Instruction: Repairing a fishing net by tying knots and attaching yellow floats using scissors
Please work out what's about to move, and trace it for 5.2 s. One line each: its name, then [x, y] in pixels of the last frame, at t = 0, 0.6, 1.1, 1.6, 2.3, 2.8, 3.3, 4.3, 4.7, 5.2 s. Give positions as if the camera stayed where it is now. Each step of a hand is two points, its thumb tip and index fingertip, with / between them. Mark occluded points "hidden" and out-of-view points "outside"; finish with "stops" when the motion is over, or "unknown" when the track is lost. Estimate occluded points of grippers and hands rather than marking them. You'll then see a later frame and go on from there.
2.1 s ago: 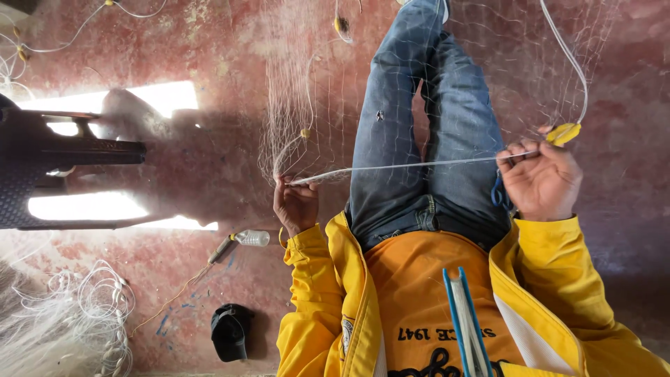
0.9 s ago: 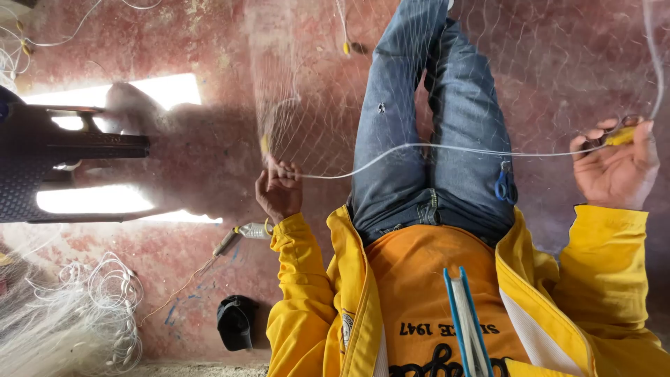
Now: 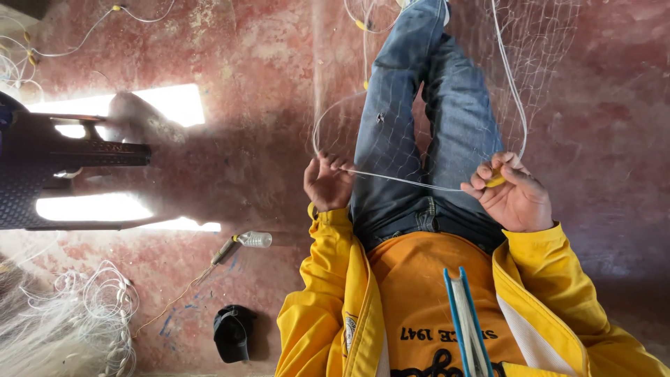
fishing net with white cord and yellow floats: [424, 126] [412, 123] [409, 121] [393, 115] [405, 105] [349, 106] [333, 74] [356, 69] [365, 39] [371, 40]
left hand: [314, 161]/[320, 156] [328, 185]/[326, 182] [312, 185]/[320, 187] [259, 171]/[267, 169] [409, 184]/[414, 161] [248, 207]/[257, 202] [216, 188]/[224, 190] [259, 164]/[263, 168] [258, 161]/[264, 164] [253, 158]/[260, 157]
right hand: [501, 170]/[498, 167] [479, 173]/[476, 165] [476, 163]/[473, 158] [504, 138]/[503, 139] [423, 162]/[418, 155] outside outside [600, 12]/[596, 9] [558, 7]/outside [521, 37]/[513, 38]

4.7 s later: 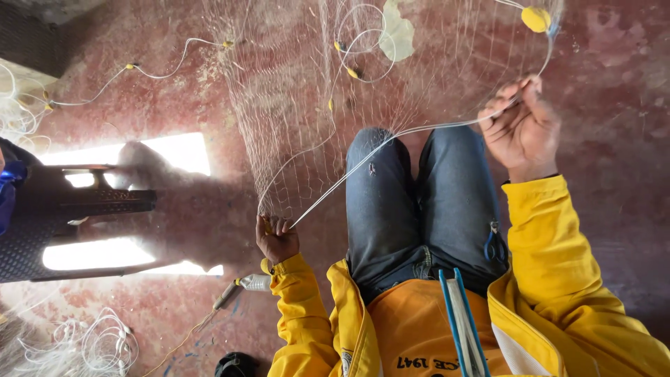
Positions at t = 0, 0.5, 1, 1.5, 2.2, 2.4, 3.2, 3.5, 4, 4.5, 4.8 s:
fishing net with white cord and yellow floats: [356, 110] [362, 109] [354, 117] [342, 114] [342, 108] [321, 118] [314, 119] [328, 102] [343, 107] [349, 98] [365, 90]
left hand: [260, 216]/[265, 219] [255, 212]/[261, 212] [245, 218]/[252, 215] [251, 213]/[267, 209] [289, 170]/[298, 163] [269, 191]/[272, 182] [203, 212]/[206, 202] [225, 167]/[229, 163] [241, 164]/[247, 154] [246, 162]/[252, 152] [268, 144]/[276, 136]
right hand: [526, 87]/[529, 80] [497, 110]/[490, 111] [519, 108]/[511, 107] [483, 132]/[475, 129] [359, 182]/[349, 179] [354, 182]/[343, 182] [446, 24]/[437, 28] [445, 85]/[437, 85] [464, 106]/[454, 99] [462, 117]/[453, 109] [446, 127]/[433, 113]

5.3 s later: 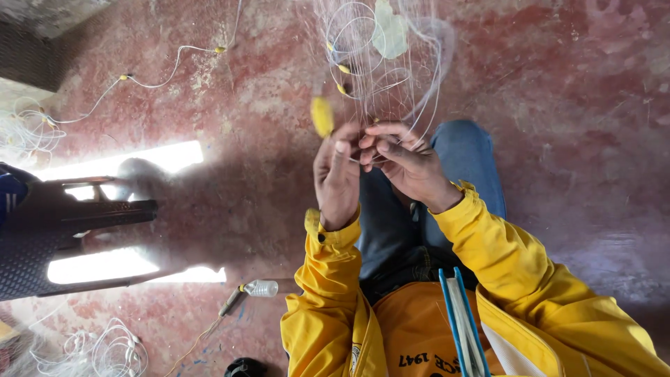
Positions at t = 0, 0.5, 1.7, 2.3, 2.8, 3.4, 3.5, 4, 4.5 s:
fishing net with white cord and yellow floats: [377, 89] [325, 100] [363, 95] [367, 91] [363, 89] [372, 99] [364, 99] [325, 108] [355, 100]
left hand: [339, 141]/[355, 117] [283, 180]/[296, 167] [228, 147]/[235, 140] [217, 137]/[222, 128] [219, 141]/[224, 129] [353, 142]/[377, 133] [344, 152]/[366, 146] [266, 179]/[279, 184] [244, 168]/[259, 169]
right hand: [384, 144]/[368, 127] [397, 97]/[382, 87] [520, 93]/[524, 82] [497, 113]/[502, 108] [481, 137]/[480, 131] [397, 158]/[388, 152] [393, 160]/[385, 156] [461, 81]/[459, 70] [470, 118]/[463, 103]

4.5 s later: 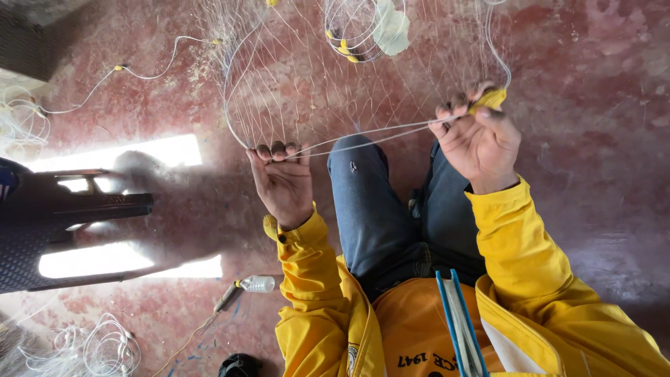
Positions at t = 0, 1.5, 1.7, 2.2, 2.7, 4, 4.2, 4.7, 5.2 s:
fishing net with white cord and yellow floats: [366, 89] [381, 96] [395, 96] [401, 102] [384, 106] [382, 100] [373, 101] [383, 111] [382, 111]
left hand: [251, 156]/[267, 158] [264, 143]/[276, 144] [275, 127]/[286, 111] [359, 155]/[372, 155] [324, 155]/[333, 153] [331, 169]/[350, 174] [287, 171]/[305, 176] [284, 163]/[290, 166] [283, 163]/[291, 159]
right hand: [482, 110]/[476, 94] [484, 154]/[473, 144] [465, 164]/[454, 150] [416, 173]/[401, 149] [430, 162]/[421, 120] [439, 124]/[431, 116] [486, 107]/[476, 102] [508, 136]/[505, 137] [496, 149]/[490, 148]

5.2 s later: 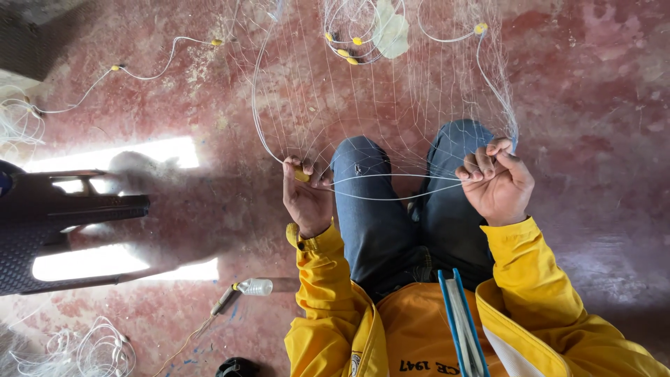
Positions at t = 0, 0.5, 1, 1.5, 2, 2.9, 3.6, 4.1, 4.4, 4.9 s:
fishing net with white cord and yellow floats: [387, 115] [381, 118] [398, 113] [387, 121] [392, 139] [401, 162] [399, 162] [415, 148] [408, 152] [387, 152]
left hand: [288, 166]/[296, 162] [279, 155]/[287, 149] [357, 171]/[371, 160] [297, 177]/[304, 181] [279, 190]/[289, 186] [307, 199]/[317, 200] [307, 199]/[316, 197] [379, 205]/[399, 183] [328, 193]/[328, 189] [287, 202]/[288, 201]
right hand: [501, 154]/[495, 153] [481, 170]/[473, 172] [423, 186]/[411, 185] [483, 142]/[477, 137] [493, 159]/[486, 159] [480, 190]/[463, 179] [488, 189]/[481, 193] [425, 201]/[413, 199] [445, 190]/[434, 190] [462, 183]/[452, 183]

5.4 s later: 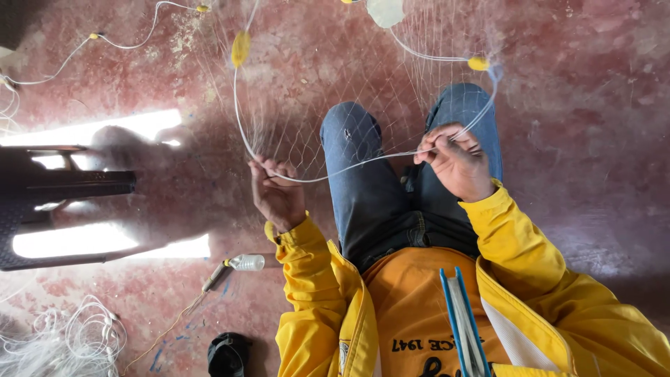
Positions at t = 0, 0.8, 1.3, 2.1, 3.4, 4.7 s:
left hand: [252, 170]/[252, 163] [288, 174]/[293, 177] [269, 171]/[274, 169] [277, 166]/[283, 158] [334, 162]/[345, 155] [343, 170]/[349, 169]
right hand: [440, 139]/[431, 140] [448, 112]/[438, 110] [456, 133]/[447, 127] [478, 147]/[461, 149] [422, 158]/[413, 154] [404, 162]/[403, 153]

